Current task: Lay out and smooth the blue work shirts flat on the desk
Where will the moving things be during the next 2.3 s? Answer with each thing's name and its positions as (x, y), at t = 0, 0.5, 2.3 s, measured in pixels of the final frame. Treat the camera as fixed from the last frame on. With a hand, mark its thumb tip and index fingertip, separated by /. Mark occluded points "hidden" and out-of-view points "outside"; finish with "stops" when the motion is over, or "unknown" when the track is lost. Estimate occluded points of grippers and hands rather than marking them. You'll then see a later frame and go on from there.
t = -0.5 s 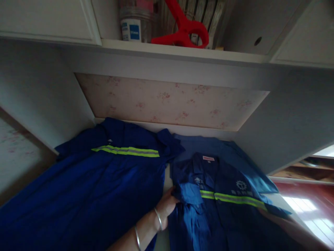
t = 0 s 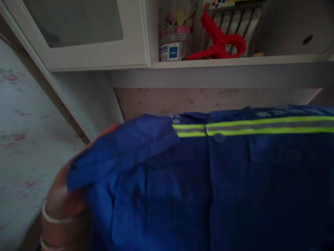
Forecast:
navy work shirt with white chest logos: (214, 192) (150, 180) (130, 182)
left hand: (95, 154)/(112, 133) (112, 162)/(116, 167) (180, 181)/(178, 172)

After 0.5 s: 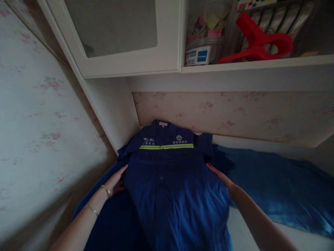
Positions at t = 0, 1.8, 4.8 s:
navy work shirt with white chest logos: (167, 185) (147, 185) (147, 185)
light blue NJPC work shirt: (277, 188) (277, 188) outside
left hand: (131, 163)/(133, 169) (200, 189)/(196, 179) (243, 195)/(243, 195)
right hand: (205, 164)/(201, 163) outside outside

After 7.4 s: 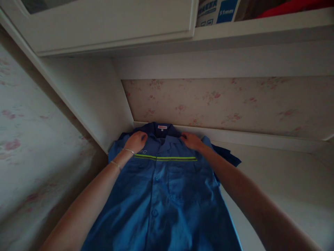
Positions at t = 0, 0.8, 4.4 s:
light blue NJPC work shirt: (159, 195) (161, 182) outside
left hand: (146, 138)/(147, 138) (142, 134)/(142, 122) outside
right hand: (181, 137)/(180, 136) (181, 131)/(181, 122) (287, 221)/(276, 200)

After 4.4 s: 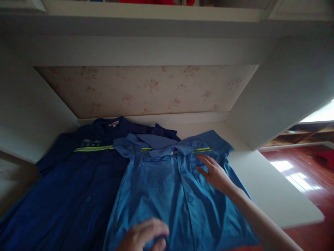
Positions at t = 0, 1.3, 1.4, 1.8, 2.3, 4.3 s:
light blue NJPC work shirt: (183, 192) (184, 183) (184, 184) (184, 185) (184, 178) (186, 187)
left hand: (157, 214)/(163, 206) (126, 146)/(121, 142) (123, 147)/(118, 142) unknown
right hand: (199, 168)/(195, 157) (219, 137)/(221, 135) (224, 137)/(225, 136) (209, 139)/(209, 135) (209, 138)/(209, 134) (222, 134)/(224, 133)

